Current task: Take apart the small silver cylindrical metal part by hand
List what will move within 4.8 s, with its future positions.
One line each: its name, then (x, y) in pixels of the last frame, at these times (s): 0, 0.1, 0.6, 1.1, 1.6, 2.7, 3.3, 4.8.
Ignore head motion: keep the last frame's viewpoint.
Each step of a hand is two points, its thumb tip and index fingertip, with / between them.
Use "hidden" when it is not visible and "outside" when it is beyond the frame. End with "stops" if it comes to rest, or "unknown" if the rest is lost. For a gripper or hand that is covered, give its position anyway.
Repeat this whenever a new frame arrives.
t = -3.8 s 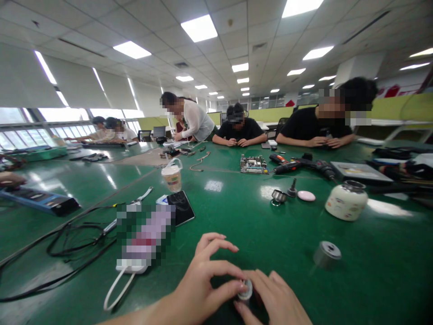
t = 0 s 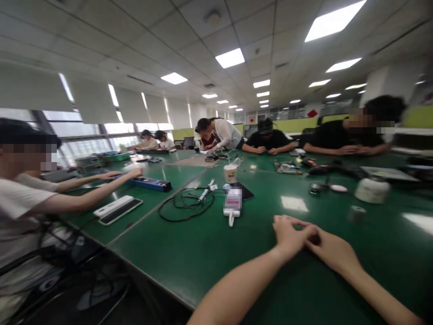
small silver metal cylinder: (315, 238) (311, 238) (316, 245) (309, 240) (307, 240) (305, 238) (306, 239) (303, 247)
left hand: (316, 227)/(308, 224) (313, 227)/(308, 226) (314, 229)/(311, 230) (291, 227)/(289, 226) (303, 224)/(304, 229) (312, 247)/(310, 234) (310, 242)/(305, 239) (309, 262)/(298, 248)

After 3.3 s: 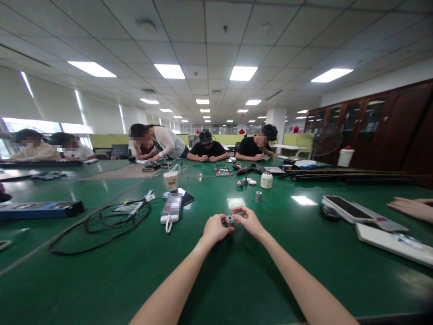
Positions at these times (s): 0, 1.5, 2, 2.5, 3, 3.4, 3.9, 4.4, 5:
left hand: (232, 224)/(229, 222) (231, 238)/(225, 231) stops
right hand: (230, 213)/(229, 211) (233, 217)/(231, 214) (225, 222)/(224, 216) (231, 210)/(230, 208) (230, 215)/(230, 208) (237, 216)/(237, 213) (226, 222)/(226, 217) (225, 220)/(226, 215) (235, 203)/(228, 210)

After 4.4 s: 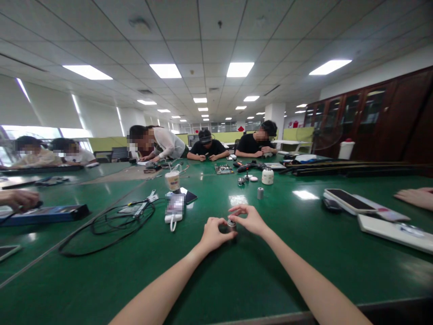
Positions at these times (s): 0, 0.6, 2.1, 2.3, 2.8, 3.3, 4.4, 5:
right hand: (229, 217)/(229, 212) (238, 200)/(231, 207) stops

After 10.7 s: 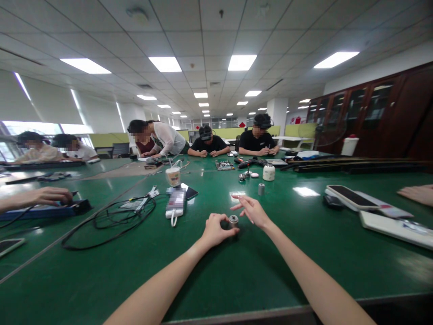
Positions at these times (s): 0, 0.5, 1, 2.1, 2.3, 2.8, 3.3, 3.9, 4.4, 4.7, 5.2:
right hand: (238, 196)/(230, 196) (237, 198)/(230, 197) (239, 196)/(231, 198) (238, 198)/(231, 200) (231, 209)/(228, 204) (233, 208)/(229, 204) stops

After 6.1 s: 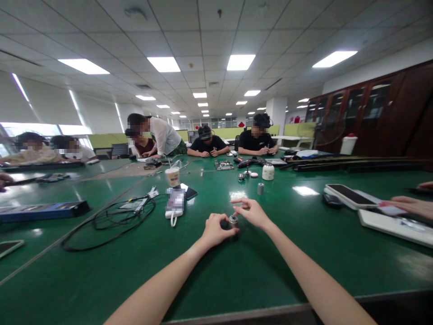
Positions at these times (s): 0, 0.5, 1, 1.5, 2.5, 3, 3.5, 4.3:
right hand: (234, 207)/(230, 203) (235, 207)/(231, 203) (234, 207)/(231, 204) (234, 208)/(230, 204) (232, 216)/(228, 205) (237, 206)/(238, 198) (237, 211)/(236, 209) (234, 215)/(230, 202)

